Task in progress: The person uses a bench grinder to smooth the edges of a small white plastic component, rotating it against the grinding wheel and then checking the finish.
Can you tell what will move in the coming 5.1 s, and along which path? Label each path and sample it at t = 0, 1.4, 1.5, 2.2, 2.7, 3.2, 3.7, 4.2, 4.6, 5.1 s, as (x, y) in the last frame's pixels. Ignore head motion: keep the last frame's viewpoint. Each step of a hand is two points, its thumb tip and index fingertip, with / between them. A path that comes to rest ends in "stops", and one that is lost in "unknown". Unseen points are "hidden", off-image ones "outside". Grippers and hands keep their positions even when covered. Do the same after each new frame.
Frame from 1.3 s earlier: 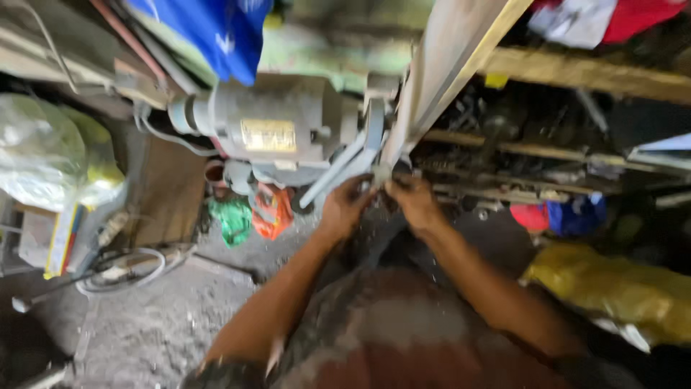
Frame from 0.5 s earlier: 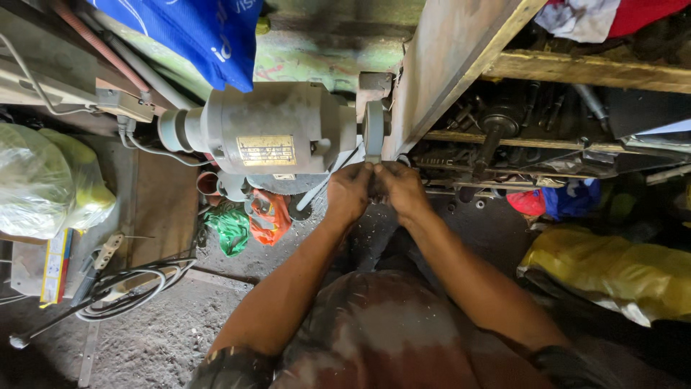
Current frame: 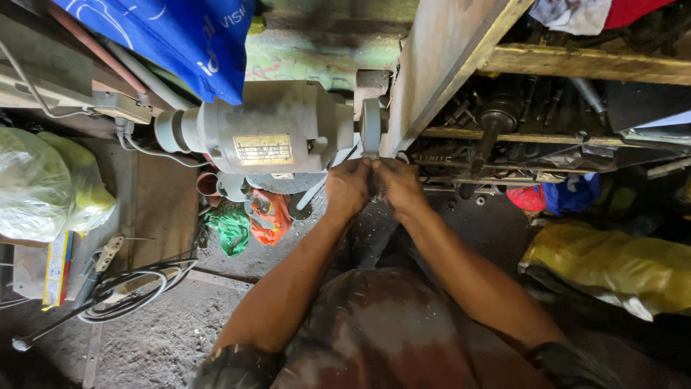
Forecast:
small white plastic bushing: (370, 156) (371, 157) (371, 158) (374, 156) (372, 156) (371, 157) (370, 157) (371, 160) (374, 170) (376, 170)
left hand: (371, 159)/(368, 164) (370, 162)/(369, 164) (370, 162)/(371, 165) (374, 159)/(372, 162) (371, 159)/(373, 162) (371, 161)/(372, 164) (371, 161)/(371, 163) (369, 167)/(371, 165) (370, 182)/(371, 169) (374, 185)/(374, 172)
right hand: (372, 161)/(370, 164) (373, 163)/(370, 164) (372, 165)/(370, 166) (374, 162)/(373, 164) (373, 163)/(370, 164) (373, 164)/(370, 166) (372, 165)/(369, 165) (372, 168)/(368, 164) (373, 184)/(372, 174) (383, 179)/(379, 174)

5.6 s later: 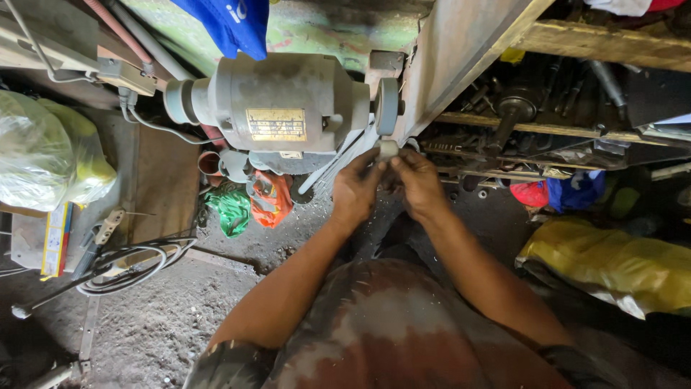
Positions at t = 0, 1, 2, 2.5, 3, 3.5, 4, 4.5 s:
left hand: (391, 163)/(386, 150) (385, 142)/(382, 145) (388, 146)/(385, 147) (383, 143)/(382, 144) (386, 144)/(384, 146) (391, 148)/(389, 149) (383, 145)/(382, 145) (393, 150)/(394, 148)
right hand: (393, 157)/(390, 155) (386, 144)/(383, 146) (388, 148)/(384, 148) (384, 144)/(381, 145) (389, 147)/(383, 147) (391, 149)/(386, 151) (384, 146)/(383, 146) (388, 151)/(384, 149)

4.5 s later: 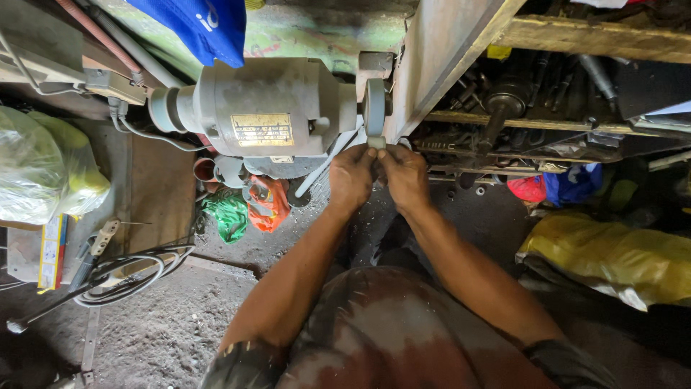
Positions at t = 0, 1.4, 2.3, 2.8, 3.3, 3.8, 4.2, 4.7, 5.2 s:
small white plastic bushing: (377, 143) (382, 151) (376, 140) (375, 139) (377, 140) (378, 141) (377, 142) (385, 160) (378, 176)
left hand: (382, 151)/(383, 149) (383, 168)/(380, 153) (376, 147)/(374, 147) (378, 145)/(375, 147) (378, 148)/(377, 145) (385, 152)/(386, 147) (384, 153)/(386, 145) (370, 179)/(366, 161) (379, 187)/(376, 178)
right hand: (378, 152)/(374, 150) (388, 159)/(385, 155) (375, 147)/(377, 148) (376, 143)/(375, 146) (376, 148)/(375, 148) (378, 148)/(375, 147) (381, 149)/(376, 149) (393, 165)/(387, 159) (389, 180)/(383, 194)

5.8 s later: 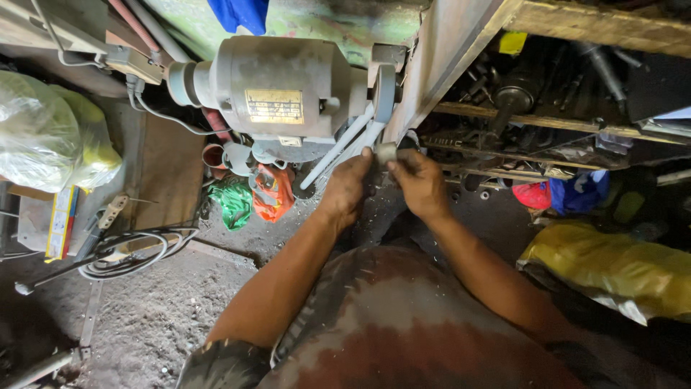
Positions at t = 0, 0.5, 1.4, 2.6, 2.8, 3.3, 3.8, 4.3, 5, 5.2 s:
small white plastic bushing: (385, 152) (380, 145) (380, 130) (377, 128) (378, 127) (378, 128) (377, 130) (377, 137) stops
left hand: (369, 149)/(381, 166) (377, 149)/(374, 145) (383, 140)/(381, 138) (381, 137)/(379, 135) (379, 134)/(379, 132) (382, 138)/(384, 136) (386, 138)/(387, 134) (382, 146)/(378, 139) (384, 144)/(381, 141) (380, 139)/(381, 144)
right hand: (388, 163)/(386, 162) (383, 152)/(380, 152) (383, 137)/(378, 141) (378, 133)/(374, 135) (380, 130)/(374, 132) (382, 134)/(376, 136) (380, 135)/(375, 136) (377, 148)/(376, 142) (379, 146)/(376, 142) (379, 151)/(377, 146)

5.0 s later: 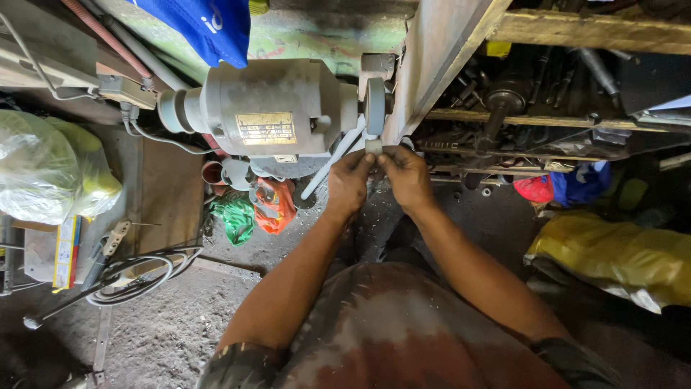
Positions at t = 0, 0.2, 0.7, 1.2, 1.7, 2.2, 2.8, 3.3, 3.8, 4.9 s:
small white plastic bushing: (374, 147) (371, 151) (364, 159) (370, 141) stops
left hand: (379, 156)/(376, 151) (374, 151)/(376, 155) (373, 166)/(371, 155) (373, 151)/(373, 149) (372, 147)/(372, 144) (374, 146)/(375, 145) (375, 149)/(376, 146) (372, 143)/(371, 143) (374, 146)/(374, 145) (379, 148)/(382, 144)
right hand: (373, 157)/(371, 153) (375, 163)/(372, 158) (371, 171)/(368, 167) (376, 149)/(371, 149) stops

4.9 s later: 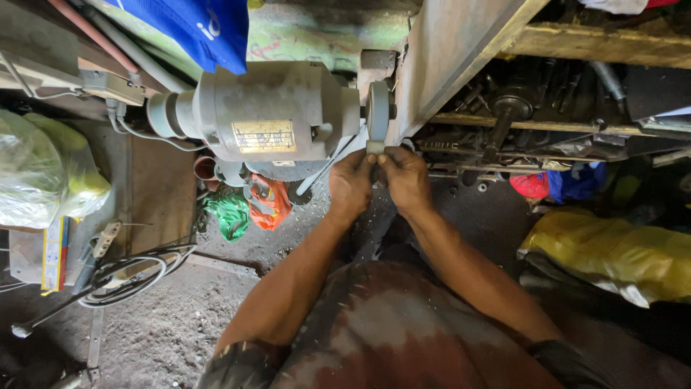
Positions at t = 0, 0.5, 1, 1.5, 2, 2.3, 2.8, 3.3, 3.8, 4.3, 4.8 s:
left hand: (382, 156)/(385, 152) (380, 158)/(382, 152) (384, 166)/(379, 152) (381, 166)/(378, 156) (382, 154)/(378, 153) (379, 153)/(376, 152) (378, 150)/(376, 150) (376, 151)/(375, 151) (379, 156)/(379, 153) (381, 155)/(380, 152) (378, 172)/(375, 157)
right hand: (379, 155)/(373, 155) (376, 156)/(371, 158) (383, 163)/(380, 158) (377, 167)/(375, 162) (379, 154)/(373, 153) (380, 152)/(373, 152) (379, 150)/(374, 151) (376, 151)/(373, 152) (380, 155)/(375, 155) (371, 154)/(370, 152) (382, 171)/(374, 164)

